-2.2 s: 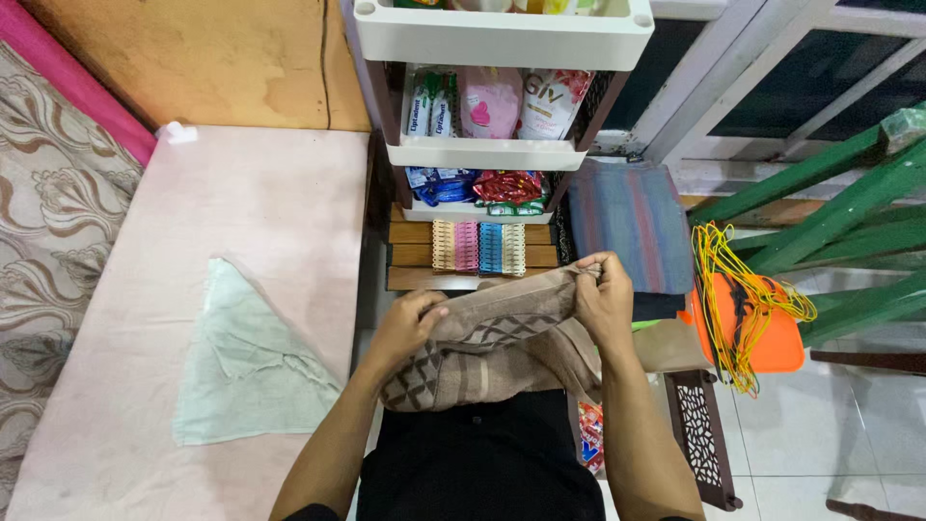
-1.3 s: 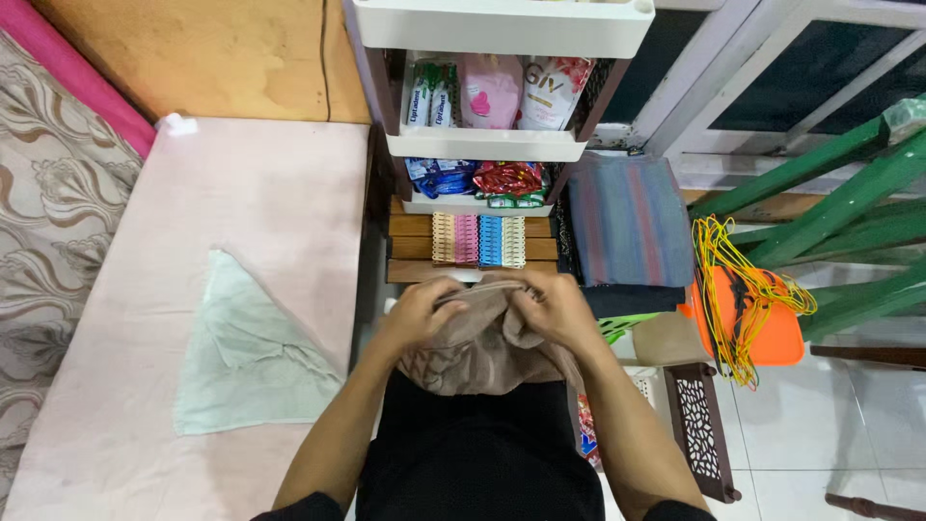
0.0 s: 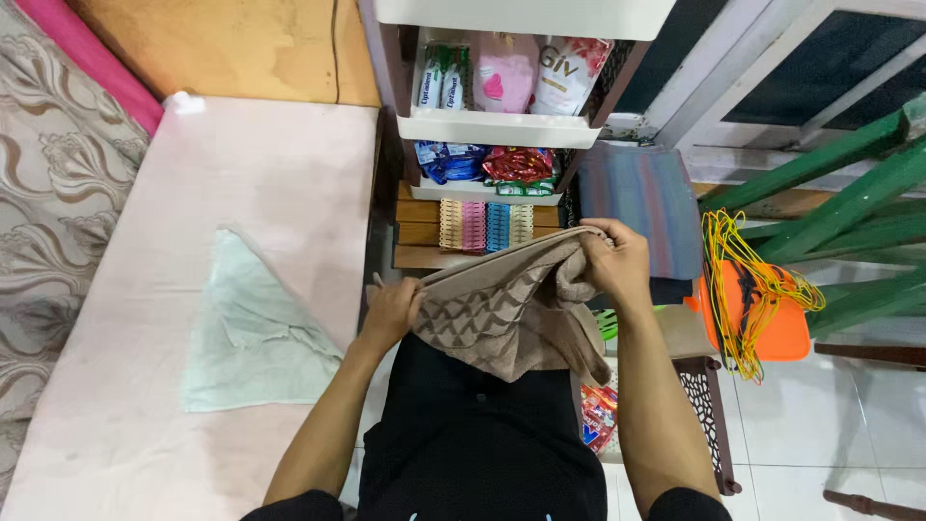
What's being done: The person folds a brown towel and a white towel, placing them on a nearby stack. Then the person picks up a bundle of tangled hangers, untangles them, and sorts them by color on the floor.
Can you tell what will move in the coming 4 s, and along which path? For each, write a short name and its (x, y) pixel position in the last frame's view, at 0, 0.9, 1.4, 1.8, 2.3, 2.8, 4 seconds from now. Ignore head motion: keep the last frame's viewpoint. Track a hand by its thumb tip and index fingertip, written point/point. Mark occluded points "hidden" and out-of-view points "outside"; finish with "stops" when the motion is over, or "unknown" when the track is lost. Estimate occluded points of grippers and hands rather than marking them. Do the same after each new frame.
brown patterned towel: (506, 307) (517, 302) (507, 318) (509, 313) (509, 312) (510, 309) (472, 297)
left hand: (424, 293)/(418, 287) (447, 273)/(449, 262) (479, 291)/(482, 265) (449, 301)/(438, 279) (455, 315)/(441, 297) (426, 290)/(424, 289) (351, 207)/(334, 177)
right hand: (585, 232)/(584, 223) (578, 257)/(592, 227) (504, 291)/(503, 273) (513, 281)/(513, 266) (510, 279)/(513, 263) (520, 274)/(520, 257) (533, 258)/(536, 248)

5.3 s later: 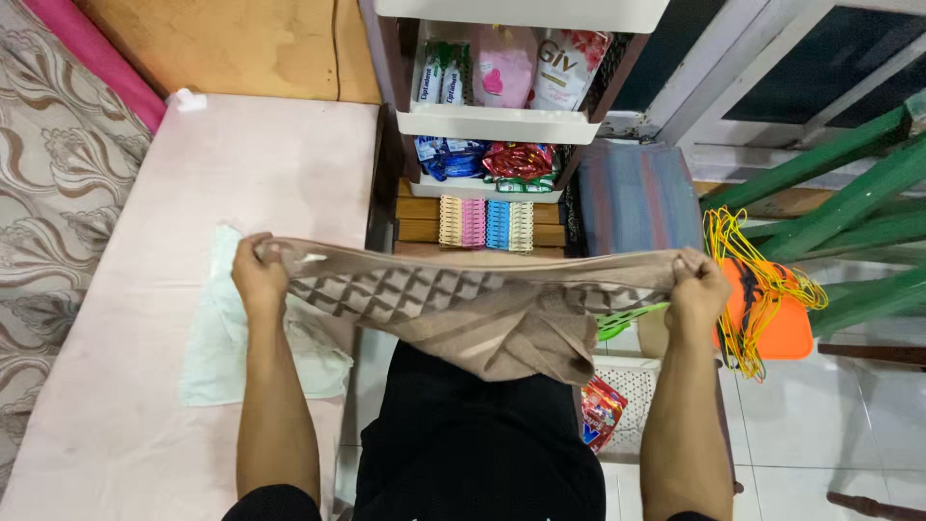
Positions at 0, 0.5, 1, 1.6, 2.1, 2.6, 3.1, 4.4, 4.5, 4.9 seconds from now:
brown patterned towel: (480, 307) (485, 307) (489, 329) (498, 325) (505, 322) (514, 319) (507, 305) (550, 303) (548, 303) (534, 297)
left hand: (274, 245)/(267, 234) (354, 244)/(350, 229) (494, 293)/(496, 262) (443, 295)/(447, 275) (448, 294)/(450, 281) (433, 289)/(440, 273) (405, 252)/(411, 249) (416, 319)/(421, 306) (403, 306)/(410, 295) (346, 257)/(359, 237)
right hand: (679, 260)/(687, 248) (625, 255)/(624, 243) (494, 294)/(490, 280) (519, 280)/(522, 266) (532, 277)/(530, 266) (567, 293)/(565, 281) (603, 320)/(596, 297) (680, 272)/(689, 254) (680, 274)/(689, 251) (728, 271)/(736, 261)

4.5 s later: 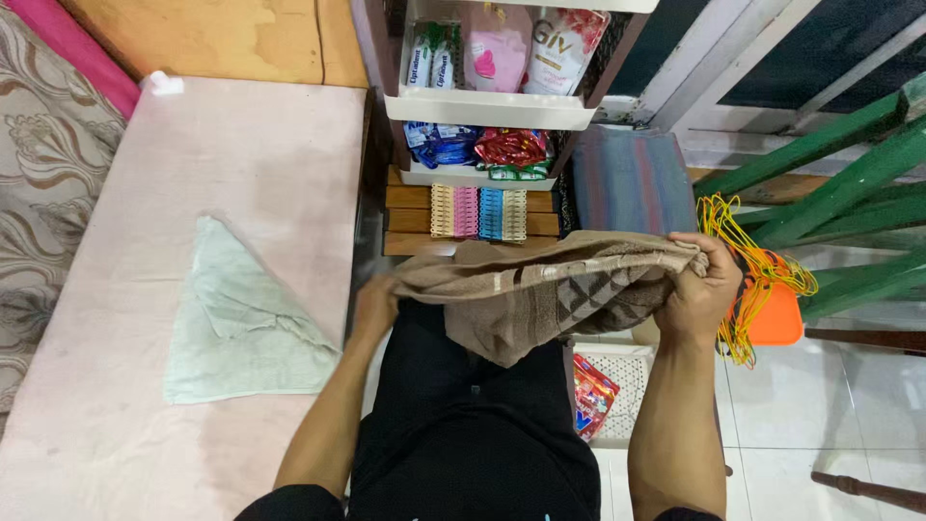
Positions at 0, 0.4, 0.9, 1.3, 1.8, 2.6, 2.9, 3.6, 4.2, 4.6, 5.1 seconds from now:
brown patterned towel: (538, 289) (525, 284) (538, 286) (539, 285) (571, 287) (530, 285) (527, 282) (492, 252) (468, 308) (472, 299) (473, 313)
left hand: (392, 293)/(399, 282) (331, 243)/(345, 223) (336, 260)/(347, 238) (298, 257)/(293, 244) (399, 293)/(412, 266) (306, 244)/(297, 239) (290, 238)/(294, 213) (193, 149)/(181, 148) (188, 74)/(186, 79) (263, 185)/(259, 186) (329, 221)/(325, 222)
right hand: (671, 260)/(680, 237) (718, 257)/(727, 246) (735, 249)/(751, 241) (757, 260)/(783, 251) (758, 255)/(781, 251) (715, 253)/(725, 256) (722, 254)/(732, 255) (774, 234)/(788, 233) (765, 224)/(772, 217) (667, 245)/(669, 242) (623, 251)/(625, 250)

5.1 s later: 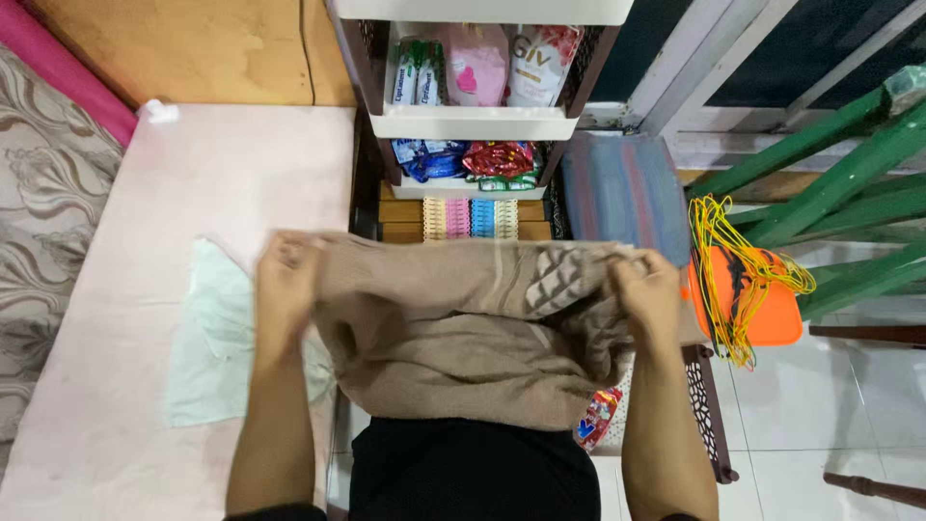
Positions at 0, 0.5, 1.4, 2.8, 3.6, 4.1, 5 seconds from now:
brown patterned towel: (466, 330) (477, 356) (477, 351) (474, 213) (470, 232) (468, 299) (472, 309)
left hand: (321, 246)/(317, 247) (452, 302)/(446, 300) (485, 316)/(471, 301) (405, 51)/(456, 50) (442, 109)/(453, 111) (479, 211)/(477, 212) (489, 251)/(487, 237)
right hand: (614, 262)/(615, 261) (535, 288)/(536, 294) (481, 332)/(481, 312) (548, 260)/(567, 228) (552, 232)/(563, 221) (473, 256)/(501, 230) (500, 253)/(502, 244)

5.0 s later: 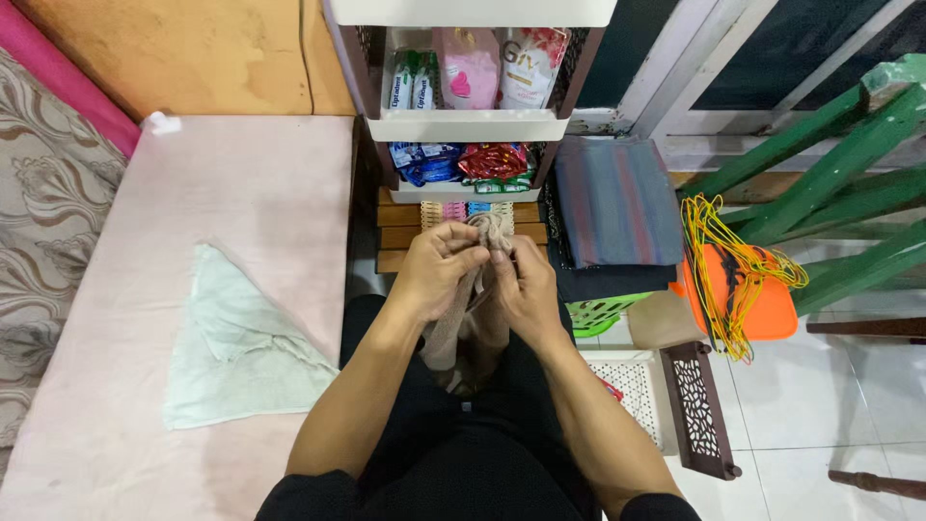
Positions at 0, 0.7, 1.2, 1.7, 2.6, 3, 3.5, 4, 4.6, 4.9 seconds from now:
brown patterned towel: (469, 307) (473, 283) (442, 330) (460, 379) (463, 367) (458, 318) (462, 291) (459, 296) (457, 277) (459, 286)
left hand: (484, 250)/(482, 236) (362, 206)/(362, 197) (116, 290)/(89, 287) (444, 301)/(434, 291) (475, 309)/(495, 293) (457, 235)/(461, 226) (443, 216)/(446, 206) (457, 224)/(463, 211) (445, 207)/(445, 199) (468, 225)/(470, 214)
right hand: (494, 251)/(496, 242) (620, 251)/(608, 244) (808, 325)/(778, 316) (526, 340)/(512, 339) (486, 290)/(495, 282) (478, 312)/(502, 290) (512, 287)/(507, 282) (484, 301)/(472, 267) (512, 321)/(510, 323) (492, 276)/(478, 249)

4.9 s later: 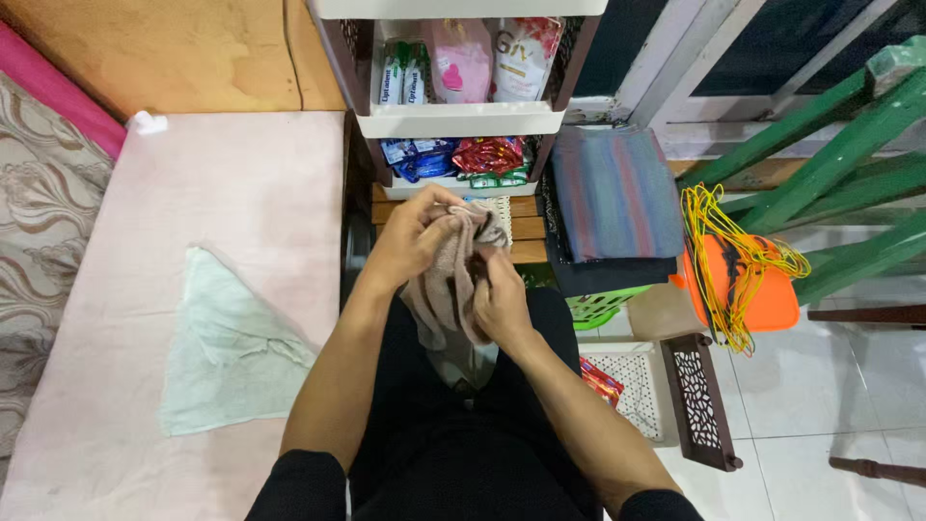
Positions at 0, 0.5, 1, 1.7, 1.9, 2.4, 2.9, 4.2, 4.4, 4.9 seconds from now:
brown patterned towel: (453, 281) (461, 283) (458, 280) (440, 266) (440, 267) (433, 266) (437, 277) (448, 269) (455, 266) (452, 242)
left hand: (461, 218)/(464, 208) (465, 224)/(467, 212) (442, 210)/(441, 200) (384, 187)/(386, 176) (380, 187)/(380, 180) (361, 199)/(362, 188) (358, 234)/(355, 224) (353, 217)/(349, 211) (345, 203)/(342, 196) (329, 173)/(326, 171)
right hand: (487, 270)/(472, 242) (473, 319)/(462, 284) (497, 338)/(474, 310) (503, 337)/(499, 328) (523, 323)/(519, 315) (534, 320)/(525, 307) (533, 295)/(539, 299) (570, 252)/(573, 244) (581, 225)/(581, 224) (611, 177)/(623, 176)

